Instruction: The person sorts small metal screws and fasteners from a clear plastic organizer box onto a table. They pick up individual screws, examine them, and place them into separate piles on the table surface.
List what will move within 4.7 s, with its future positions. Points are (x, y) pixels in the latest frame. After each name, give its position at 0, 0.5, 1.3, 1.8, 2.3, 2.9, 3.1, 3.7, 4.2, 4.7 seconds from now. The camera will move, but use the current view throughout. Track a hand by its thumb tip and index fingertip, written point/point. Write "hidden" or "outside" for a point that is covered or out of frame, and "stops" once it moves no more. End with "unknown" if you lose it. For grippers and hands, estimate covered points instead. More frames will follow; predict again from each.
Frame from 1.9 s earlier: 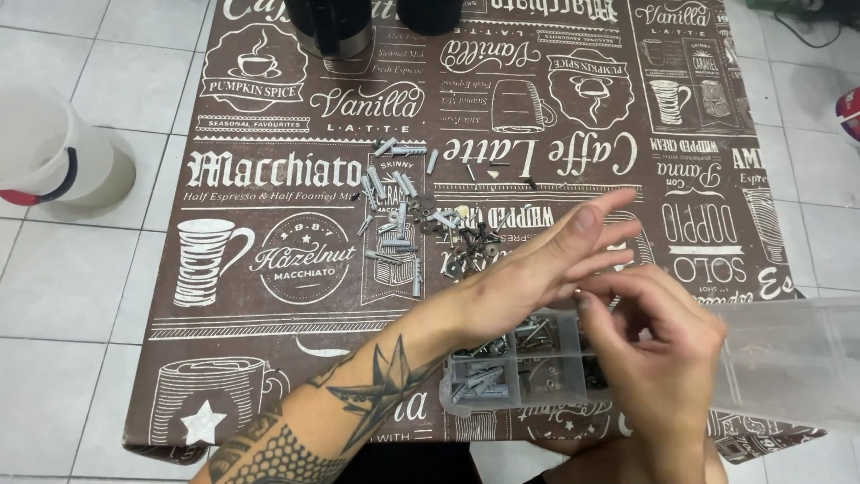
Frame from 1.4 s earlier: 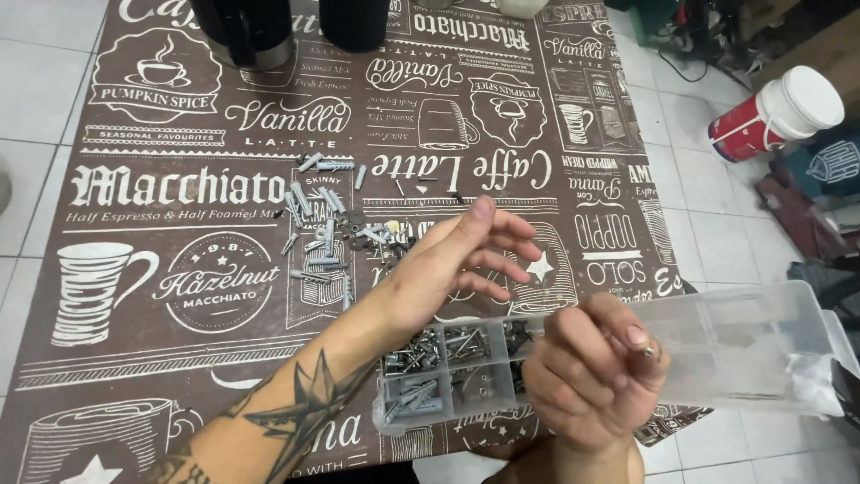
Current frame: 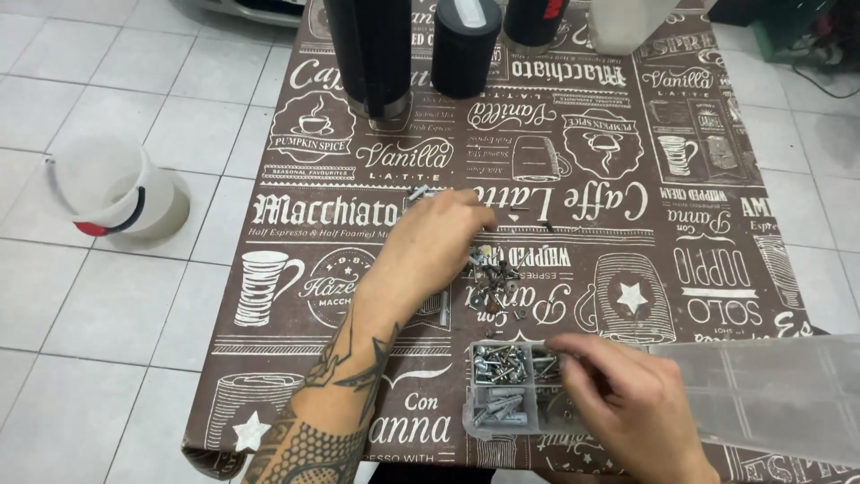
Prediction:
dark round-headed screw: hidden hidden hidden (575, 303) (592, 317) (604, 319) hidden hidden hidden hidden
left hand: (451, 228)/(500, 223) (509, 292)/(518, 282) (496, 288)/(506, 295) (574, 316)/(588, 299) (590, 324)/(598, 312) (595, 280)/(601, 266) (584, 264)/(588, 253) (584, 262)/(588, 254) (575, 248)/(579, 242) (570, 243)/(577, 241)
right hand: (568, 363)/(549, 344) (575, 361)/(550, 345) (561, 325)/(549, 301) (575, 314)/(574, 303) (585, 323)/(591, 293) (601, 321)/(602, 295) (592, 354)/(589, 340) (571, 364)/(567, 353) (580, 363)/(590, 379) (575, 367)/(598, 368)

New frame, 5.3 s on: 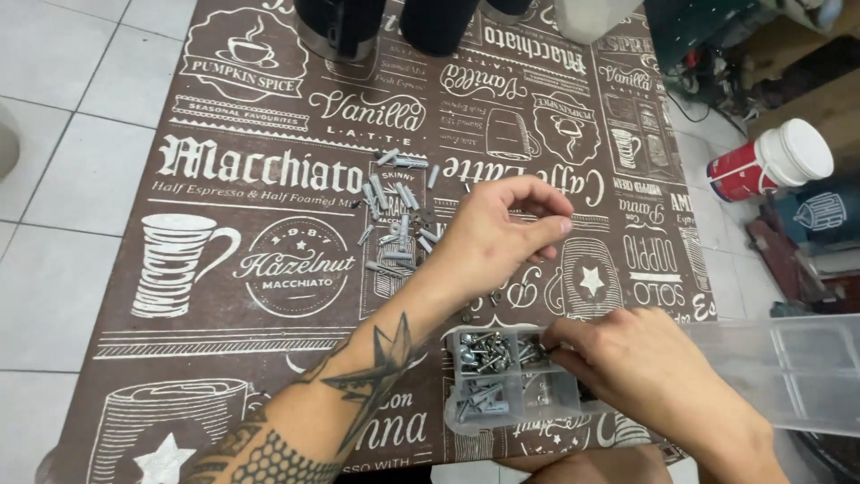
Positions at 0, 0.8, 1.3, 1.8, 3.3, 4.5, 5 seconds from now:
small black screw: hidden (584, 257) (603, 300) hidden hidden hidden hidden
left hand: (567, 229)/(571, 220) (576, 269)/(593, 249) (595, 312)/(612, 271) (553, 271)/(560, 257) (449, 259)/(456, 283) (466, 261)/(478, 267) (533, 279)/(532, 277)
right hand: (557, 354)/(570, 357) (610, 411)/(606, 385) (609, 320)/(613, 298) (546, 351)/(546, 335) (546, 358)/(543, 325) unknown

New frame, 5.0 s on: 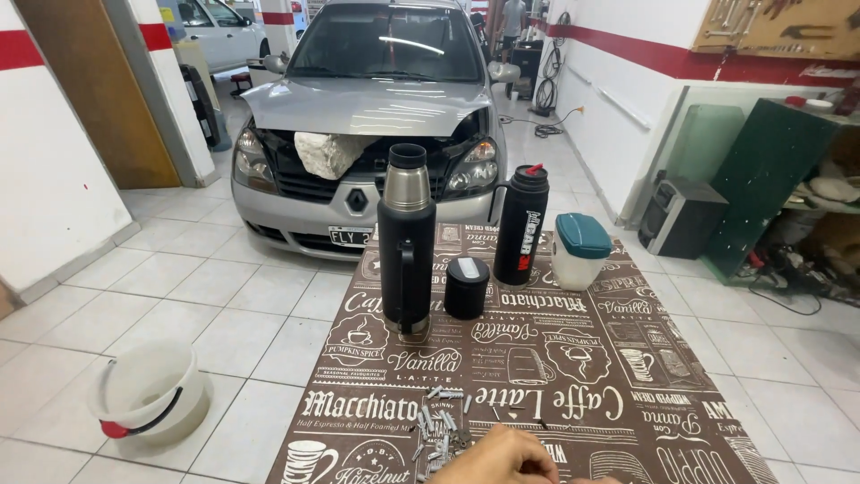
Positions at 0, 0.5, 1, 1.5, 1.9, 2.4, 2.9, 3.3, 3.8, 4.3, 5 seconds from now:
dark metal screw: hidden hidden hidden hidden hidden hidden hidden hidden hidden (578, 461) outside
left hand: outside (575, 477)/(576, 475) (538, 444)/(553, 431) (533, 428)/(543, 413) (536, 421)/(543, 418) (536, 430)/(547, 430) (546, 431)/(547, 447) (501, 435)/(525, 422) (531, 426)/(542, 428) (563, 454)/(577, 457) outside

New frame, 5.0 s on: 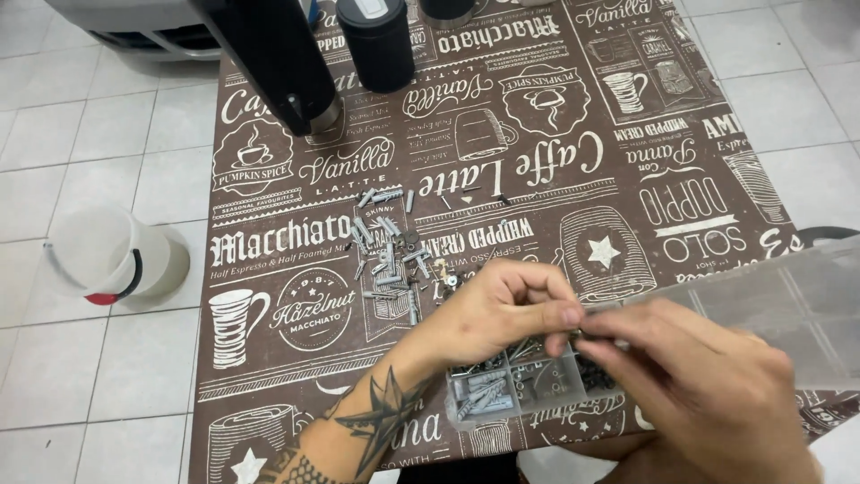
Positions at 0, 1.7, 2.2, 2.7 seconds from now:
left hand: (575, 319)/(578, 331) (462, 295)/(488, 297) (453, 278)/(473, 288) (522, 287)/(528, 278)

